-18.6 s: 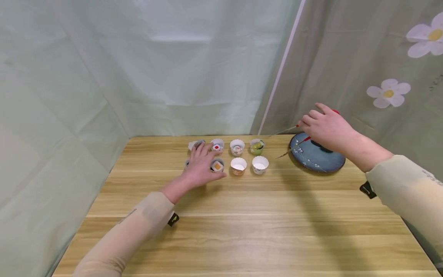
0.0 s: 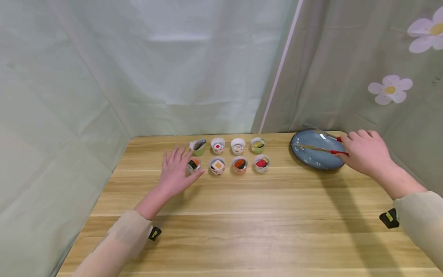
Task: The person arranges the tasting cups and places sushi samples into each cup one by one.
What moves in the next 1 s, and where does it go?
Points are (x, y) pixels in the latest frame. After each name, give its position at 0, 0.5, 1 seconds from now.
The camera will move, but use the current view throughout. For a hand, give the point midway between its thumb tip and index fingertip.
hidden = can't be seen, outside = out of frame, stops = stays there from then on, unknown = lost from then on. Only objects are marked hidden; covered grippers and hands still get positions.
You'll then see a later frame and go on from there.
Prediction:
metal tongs with red handles: (329, 145) (332, 154) (331, 161)
left hand: (190, 160) (182, 166) (179, 168)
right hand: (335, 150) (336, 171) (333, 179)

